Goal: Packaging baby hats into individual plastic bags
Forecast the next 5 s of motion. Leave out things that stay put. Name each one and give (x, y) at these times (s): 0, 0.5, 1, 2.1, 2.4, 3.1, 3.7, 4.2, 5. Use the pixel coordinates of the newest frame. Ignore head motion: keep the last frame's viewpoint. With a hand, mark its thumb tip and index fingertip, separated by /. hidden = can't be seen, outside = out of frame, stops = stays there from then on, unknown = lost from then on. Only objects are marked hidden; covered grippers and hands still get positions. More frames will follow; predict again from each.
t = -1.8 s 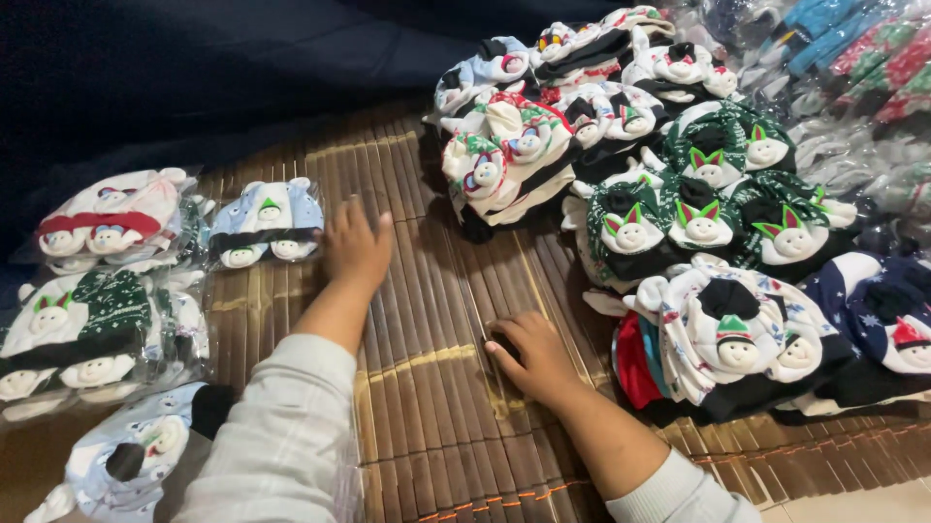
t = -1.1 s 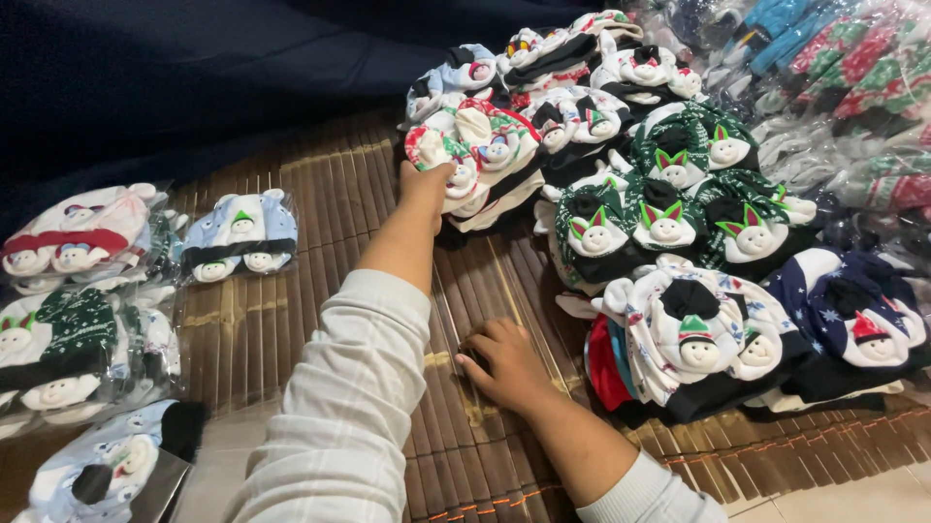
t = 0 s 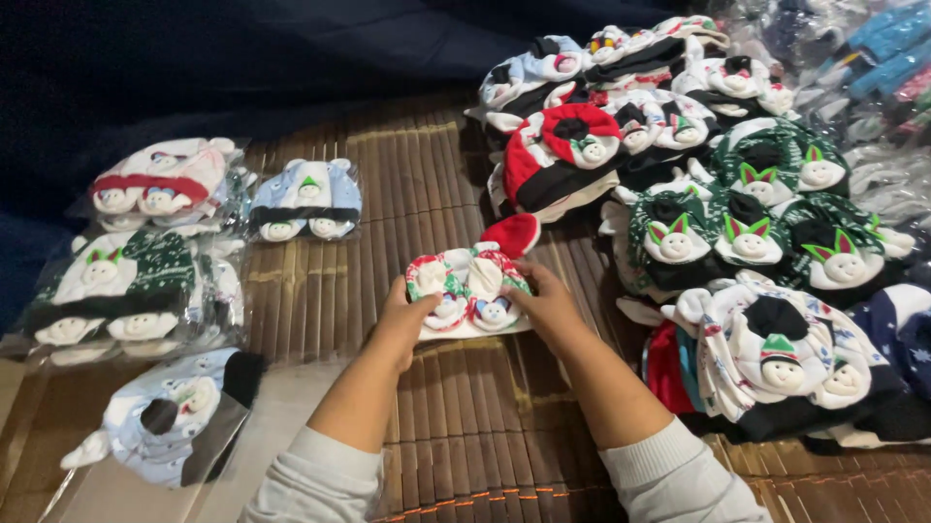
white hat with red and green pattern: (470, 295) (439, 346) (429, 338) (429, 338) (429, 338) (429, 338) (429, 338) (443, 341) (455, 340)
red and green patterned bootie: (438, 295) (415, 348) (416, 333) (416, 333) (416, 333) (359, 330) (338, 329) stops
red and green patterned bootie: (492, 295) (467, 348) (460, 340) (460, 340) (460, 340) (463, 341) (565, 295) (559, 315) (559, 315)
red baby mitten: (512, 235) (512, 235) (512, 235) (586, 116) hidden hidden hidden hidden hidden
left hand: (444, 295)/(422, 276) (419, 350)/(379, 320) (448, 365)/(428, 320) (446, 373)/(433, 327) (444, 371)/(432, 325) (361, 340)/(359, 323) (387, 363)/(383, 343) (402, 298)/(400, 308) (458, 282)/(453, 278)
right hand: (498, 291)/(510, 266) (485, 347)/(506, 296) (460, 360)/(456, 325) (590, 128)/(592, 118) (565, 165)/(584, 136) (463, 383)/(454, 334) (548, 315)/(553, 298) (455, 389)/(446, 371) (458, 394)/(461, 387)

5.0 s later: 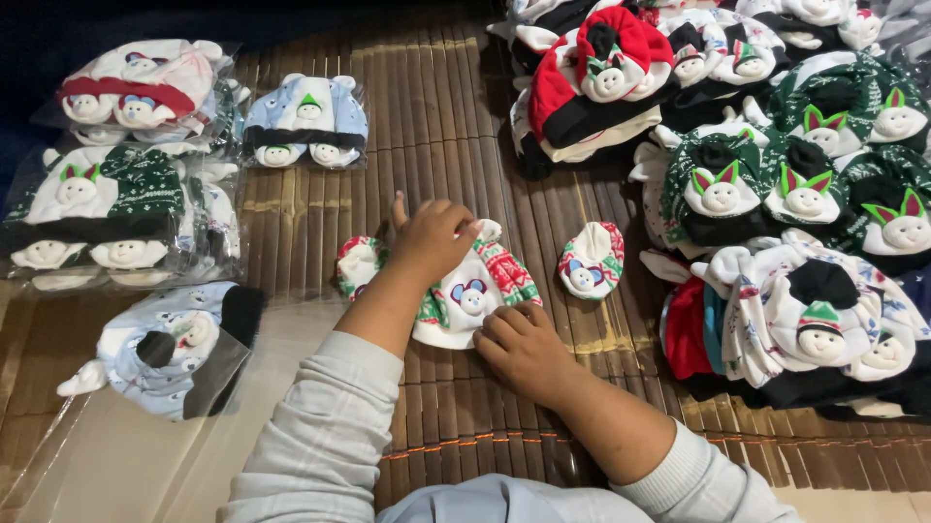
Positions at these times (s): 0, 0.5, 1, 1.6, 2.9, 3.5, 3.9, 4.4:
white hat with red and green pattern: (477, 288) (484, 289) (469, 308) (478, 294) (476, 281) (476, 281) (477, 270) (471, 274)
red and green patterned bootie: (591, 260) (591, 260) (591, 260) (591, 260) (589, 252) (591, 252) (460, 344) (492, 330)
left hand: (475, 228)/(469, 223) (474, 214)/(473, 210) (475, 244)/(477, 240) (480, 228)/(485, 217) (467, 327)/(491, 285) (470, 324)/(477, 287) (459, 314)/(468, 286) (473, 317)/(483, 285)
right hand: (477, 343)/(479, 336) (498, 330)/(496, 327) (489, 334)/(478, 329) (483, 337)/(474, 329) (548, 313)/(540, 262) (602, 279)/(600, 239) (477, 389)/(455, 373) (504, 343)/(491, 326)

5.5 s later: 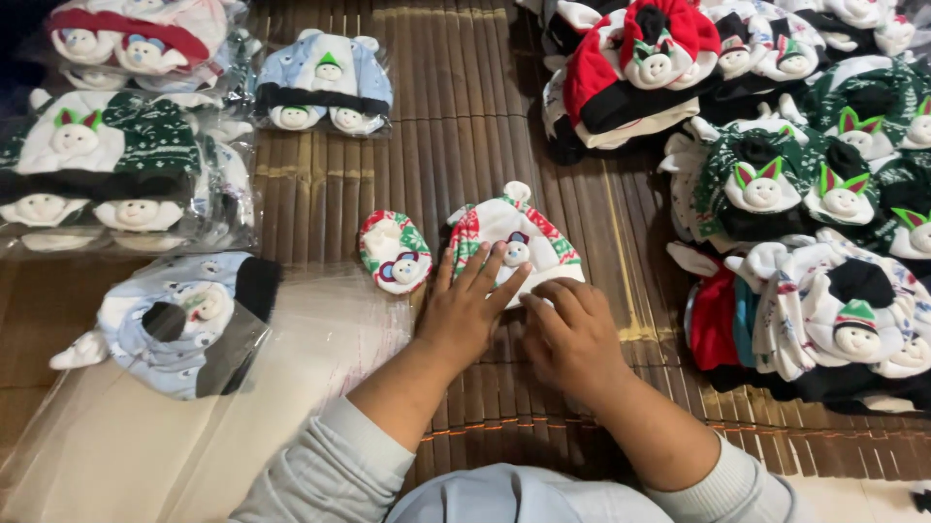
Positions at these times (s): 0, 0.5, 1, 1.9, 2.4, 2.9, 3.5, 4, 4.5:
red and green patterned bootie: (394, 251) (390, 244) (519, 224) (486, 283) (481, 293) (478, 302) (475, 312) stops
left hand: (504, 300)/(530, 264) (520, 307)/(533, 274) (488, 300)/(497, 268) (454, 260)/(458, 251) (462, 273)/(469, 257) (453, 276)/(468, 267) (454, 279)/(462, 269) (464, 275)/(466, 281) (462, 296)/(469, 287)
right hand: (529, 317)/(523, 295) (404, 286)/(376, 247) (546, 243)/(539, 209) (486, 325)/(466, 300) (483, 313)/(478, 288) (472, 320)/(464, 291) (548, 280)/(548, 267) (555, 277)/(555, 274) (553, 299)/(553, 288)

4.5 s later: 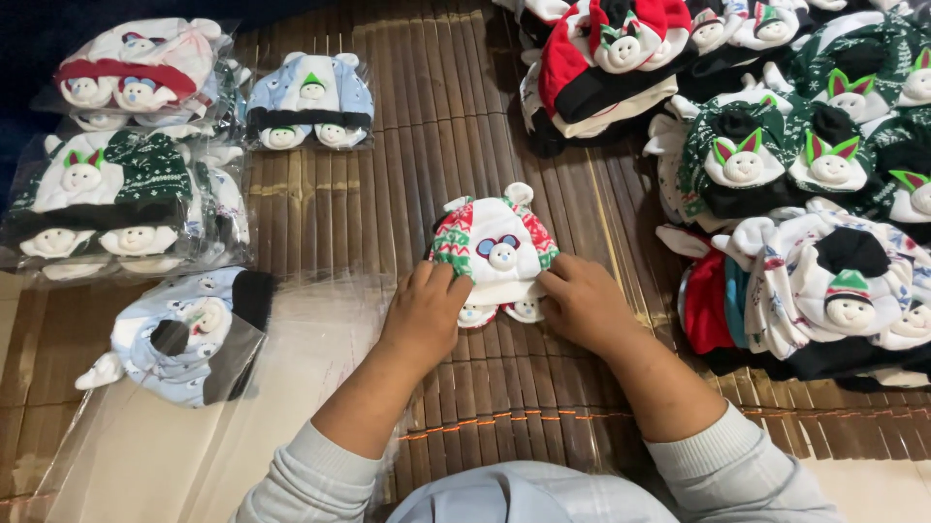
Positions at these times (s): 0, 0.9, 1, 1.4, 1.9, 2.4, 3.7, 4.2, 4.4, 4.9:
white hat with red and green pattern: (495, 250) (491, 252) (489, 252) (486, 257) (486, 255) (476, 262) stops
clear plastic bag: (150, 415) (150, 415) (150, 415) (150, 415) (150, 415) (150, 415) (136, 465) (246, 447) (265, 438) (363, 349)
left hand: (456, 301)/(461, 292) (473, 250)/(468, 199) (443, 222)/(447, 196) (450, 222)/(441, 219) (447, 212)/(439, 200) (375, 376)/(364, 353) (223, 453)/(83, 453) (291, 457)/(250, 430) (295, 454)/(286, 414) (315, 445)/(302, 397)
right hand: (550, 298)/(548, 287) (487, 280)/(482, 238) (487, 281)/(479, 241) (488, 287)/(468, 257) (487, 284)/(473, 248) (485, 291)/(472, 256) (478, 280)/(466, 248) (340, 389)/(265, 379) (339, 394)/(316, 385) (443, 332)/(422, 324)

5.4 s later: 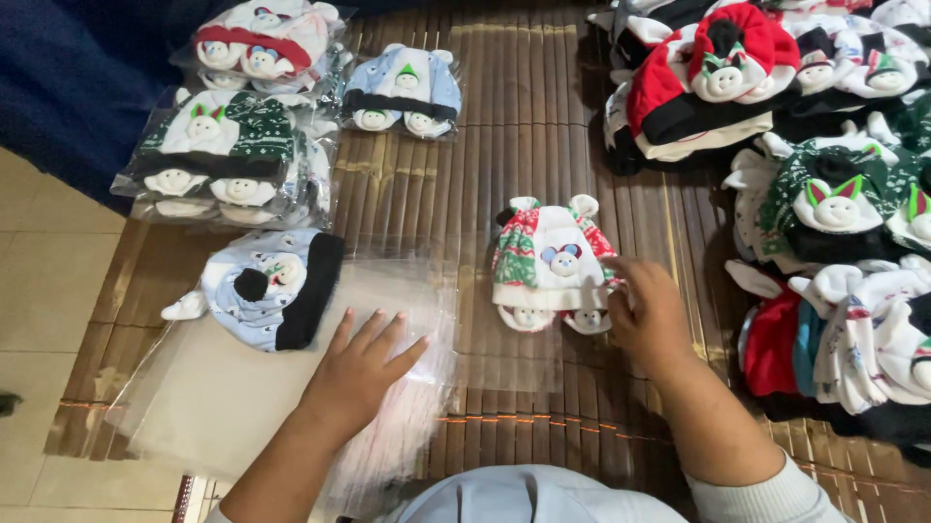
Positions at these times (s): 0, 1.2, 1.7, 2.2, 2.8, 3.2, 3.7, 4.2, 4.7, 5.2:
white hat with red and green pattern: (554, 257) (620, 267) (610, 265) (612, 260) (598, 238) (598, 231) (599, 240) (602, 239) (607, 239) (642, 230)
red and green patterned bootie: (525, 315) (615, 334) (610, 333) (609, 331) hidden hidden hidden hidden hidden hidden
red and green patterned bootie: (588, 320) (673, 315) (664, 316) (663, 313) hidden hidden hidden hidden hidden hidden
clear plastic bag: (531, 312) (460, 298) (446, 280) (446, 280) (446, 280) (446, 280) (470, 277) (458, 273) (450, 256) (453, 253)
left hand: (393, 373)/(422, 337) (480, 306)/(459, 253) (576, 293)/(598, 279) (601, 292)/(616, 279) (622, 283)/(632, 273) (620, 282)/(618, 265) (509, 391)/(496, 349) (486, 362)/(492, 337) (478, 349)/(494, 320) (506, 343)/(492, 321)
right hand: (617, 299)/(608, 263) (653, 278)/(671, 239) (639, 265)/(660, 241) (628, 273)/(655, 241) (626, 282)/(645, 219) (613, 306)/(623, 245) (621, 294)/(627, 244) (624, 297)/(633, 245) (628, 292)/(636, 245) (659, 285)/(676, 237)

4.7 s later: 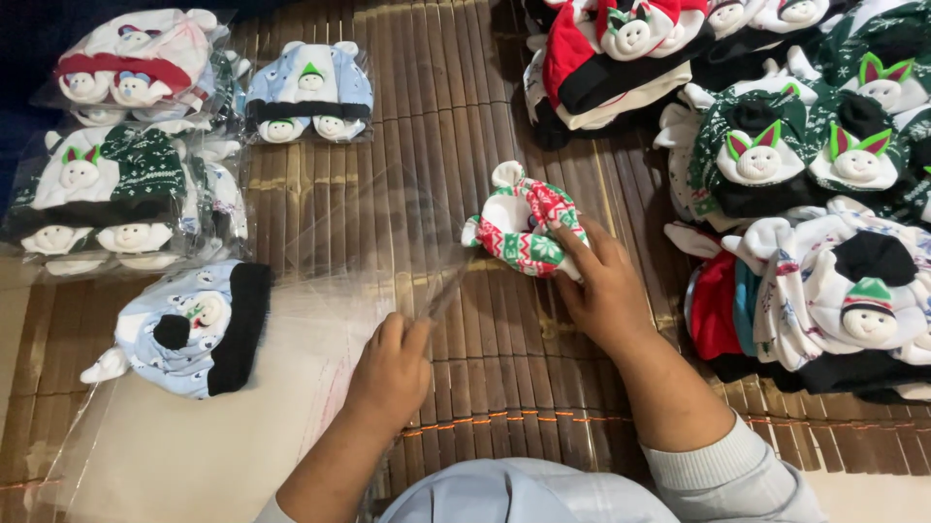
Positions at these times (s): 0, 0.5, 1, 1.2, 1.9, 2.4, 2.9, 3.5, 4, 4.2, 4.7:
white hat with red and green pattern: (525, 225) (554, 213) (490, 357) (496, 349) (490, 297) (478, 286) (486, 292) (485, 292) (484, 273) (483, 268) (476, 272)
clear plastic bag: (375, 264) (375, 261) (373, 264) (373, 263) (372, 266) (384, 247) (408, 267) (417, 258) (441, 243) stops
left hand: (418, 354)/(429, 323) (443, 345)/(426, 324) (427, 341)/(427, 301) (425, 334)/(429, 295) (417, 326)/(429, 291) (472, 315)/(480, 273) (449, 306)/(459, 266) (469, 323)/(461, 267) (523, 321)/(532, 275) (528, 314)/(532, 264) (531, 318)/(533, 272)
right hand: (557, 275)/(555, 227) (583, 264)/(588, 214) (553, 375)/(528, 317) (551, 372)/(531, 313) (525, 334)/(533, 279) (504, 335)/(516, 293) (521, 325)/(522, 285) (514, 331)/(514, 298) (525, 331)/(545, 305) (525, 322)/(534, 299) (538, 342)/(533, 301)

